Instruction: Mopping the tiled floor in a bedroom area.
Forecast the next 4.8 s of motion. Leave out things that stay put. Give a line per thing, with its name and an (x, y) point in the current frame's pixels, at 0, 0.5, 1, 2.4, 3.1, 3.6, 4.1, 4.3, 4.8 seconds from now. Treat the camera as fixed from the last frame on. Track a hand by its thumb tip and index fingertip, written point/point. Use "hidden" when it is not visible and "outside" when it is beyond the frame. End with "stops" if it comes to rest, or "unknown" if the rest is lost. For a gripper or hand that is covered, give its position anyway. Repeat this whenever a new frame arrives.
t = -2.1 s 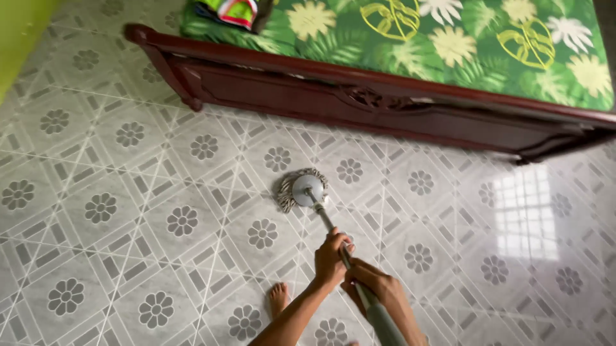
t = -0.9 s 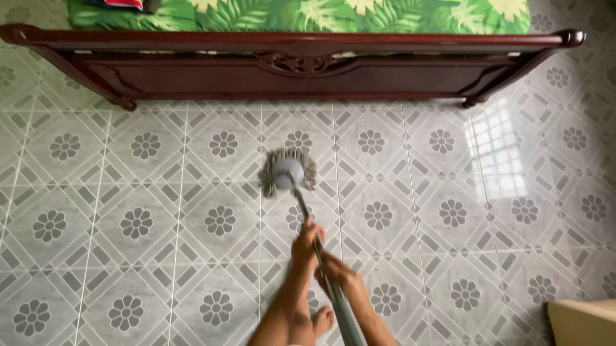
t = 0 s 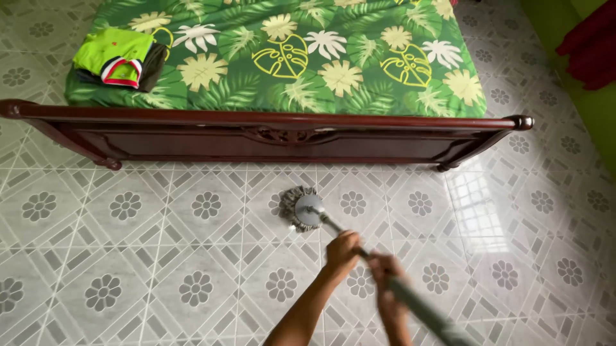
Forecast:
spin mop with grey handle and round string head: (360, 252) (369, 268) outside (356, 213) (366, 223) (350, 210) (371, 239) (363, 237) (454, 257)
left hand: (362, 241)/(355, 245) (372, 257)/(360, 238) (456, 322)/(450, 320) (343, 205)/(342, 202) (355, 216)/(354, 215) (343, 208)/(336, 204) (364, 236)/(362, 235) (351, 230)/(351, 223) (429, 243)/(422, 241)
right hand: (372, 263)/(370, 265) (376, 315)/(380, 289) outside (381, 229)/(381, 221) (396, 233)/(395, 227) (382, 228)/(378, 218) (400, 261)/(395, 253) (395, 268)/(389, 261) (516, 288)/(510, 286)

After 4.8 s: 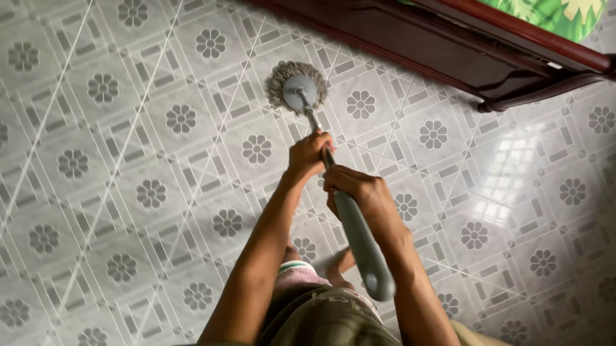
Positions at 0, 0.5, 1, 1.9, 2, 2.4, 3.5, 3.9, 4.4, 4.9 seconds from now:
spin mop with grey handle and round string head: (327, 159) (355, 181) (357, 176) (314, 151) (315, 161) (303, 200) (278, 178) (260, 190) (262, 190) (276, 281)
left hand: (334, 149)/(328, 144) (351, 167)/(352, 164) (360, 174)/(354, 171) (323, 141)/(321, 135) (324, 156)/(322, 148) (312, 190)/(311, 175) (274, 152)/(275, 147) (263, 181)/(265, 164) (277, 173)/(276, 153) (284, 271)/(285, 255)
right hand: (336, 195)/(327, 189) (370, 222)/(365, 217) (373, 204)/(373, 218) (311, 184)/(309, 178) (312, 196)/(307, 191) (304, 252)/(299, 242) (278, 225)/(275, 222) (247, 252)/(244, 247) (251, 242)/(248, 236) (239, 342)/(236, 333)

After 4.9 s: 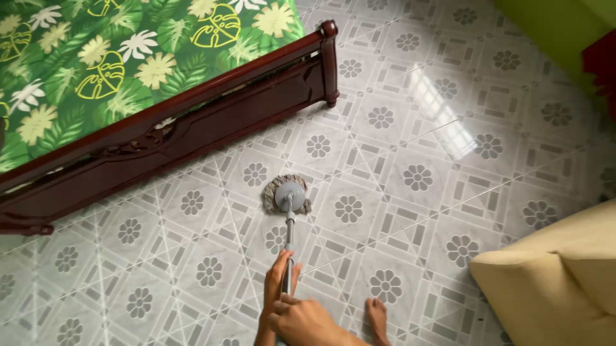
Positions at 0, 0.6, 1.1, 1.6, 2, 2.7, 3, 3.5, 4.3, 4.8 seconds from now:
spin mop with grey handle and round string head: (288, 269) (324, 255) (345, 321) (349, 278) (363, 238) (381, 214) (386, 196) (404, 192) (312, 158) (334, 154)
left hand: (298, 265)/(287, 252) (325, 245)/(314, 228) (354, 293)/(345, 277) (355, 261)/(349, 244) (362, 227)/(364, 218) (392, 218)/(372, 195) (380, 189)/(381, 188) (399, 193)/(396, 190) (311, 172)/(307, 163) (331, 158)/(332, 152)
right hand: (286, 329)/(278, 323) (338, 310)/(333, 307) outside (356, 344)/(353, 339) (362, 284)/(362, 280) (390, 255)/(394, 249) (394, 217)/(400, 213) (387, 194)/(393, 183) (294, 153)/(294, 151) (340, 146)/(336, 149)

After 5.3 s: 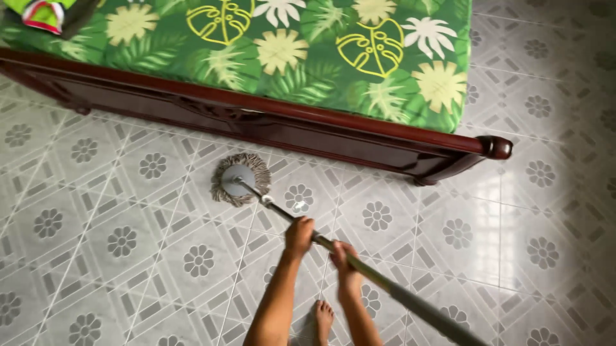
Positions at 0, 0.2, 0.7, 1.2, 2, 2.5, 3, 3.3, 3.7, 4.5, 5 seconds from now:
spin mop with grey handle and round string head: (322, 241) (330, 235) (231, 206) (133, 147) (52, 151) (8, 101) outside outside outside outside outside
left hand: (309, 228)/(310, 227) (319, 231)/(318, 225) (233, 204)/(230, 200) (143, 149)/(142, 149) (68, 162)/(68, 161) (41, 113)/(36, 117) outside outside outside outside outside
right hand: (337, 246)/(334, 245) (350, 237)/(348, 237) (236, 204)/(236, 202) (124, 145)/(124, 138) (25, 138)/(24, 138) outside outside outside outside outside outside

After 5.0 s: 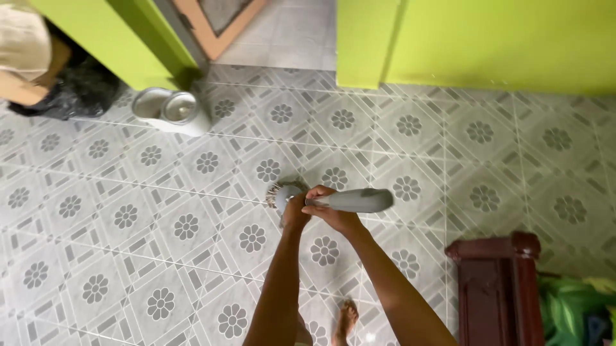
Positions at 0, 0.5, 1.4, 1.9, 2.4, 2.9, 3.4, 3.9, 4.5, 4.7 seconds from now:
spin mop with grey handle and round string head: (310, 201) (236, 182) (87, 50) outside outside outside outside outside outside outside
left hand: (309, 202)/(309, 194) (251, 185)/(250, 185) (118, 61)/(109, 59) outside outside outside outside outside outside (29, 8)/(37, 4)
right hand: (303, 209)/(308, 200) (221, 190)/(225, 180) (34, 19)/(46, 15) outside outside outside outside outside outside outside

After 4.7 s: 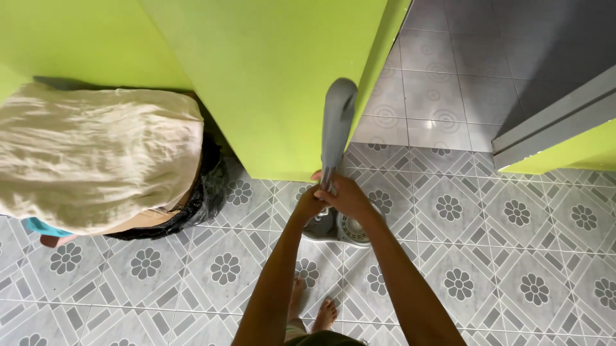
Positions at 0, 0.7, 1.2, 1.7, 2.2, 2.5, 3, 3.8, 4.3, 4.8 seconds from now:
spin mop with grey handle and round string head: (325, 183) (332, 158) (332, 155) (335, 148) (358, 173) (391, 215) (413, 257) (426, 219) (429, 208) (394, 230)
left hand: (332, 202)/(331, 190) (341, 178)/(344, 172) (334, 178)/(337, 170) (336, 165)/(342, 151) (365, 189)/(368, 166) (397, 229)/(398, 205) (418, 260)/(421, 235) (419, 224)/(416, 216) (423, 220)/(419, 210) (390, 235)/(392, 228)
right hand: (319, 192)/(317, 176) (318, 154)/(338, 148) (321, 148)/(332, 142) (326, 139)/(340, 133) (363, 162)/(381, 153) (404, 212)/(429, 208) (426, 264)/(455, 262) (411, 217)/(437, 211) (421, 206)/(436, 202) (384, 230)/(398, 225)

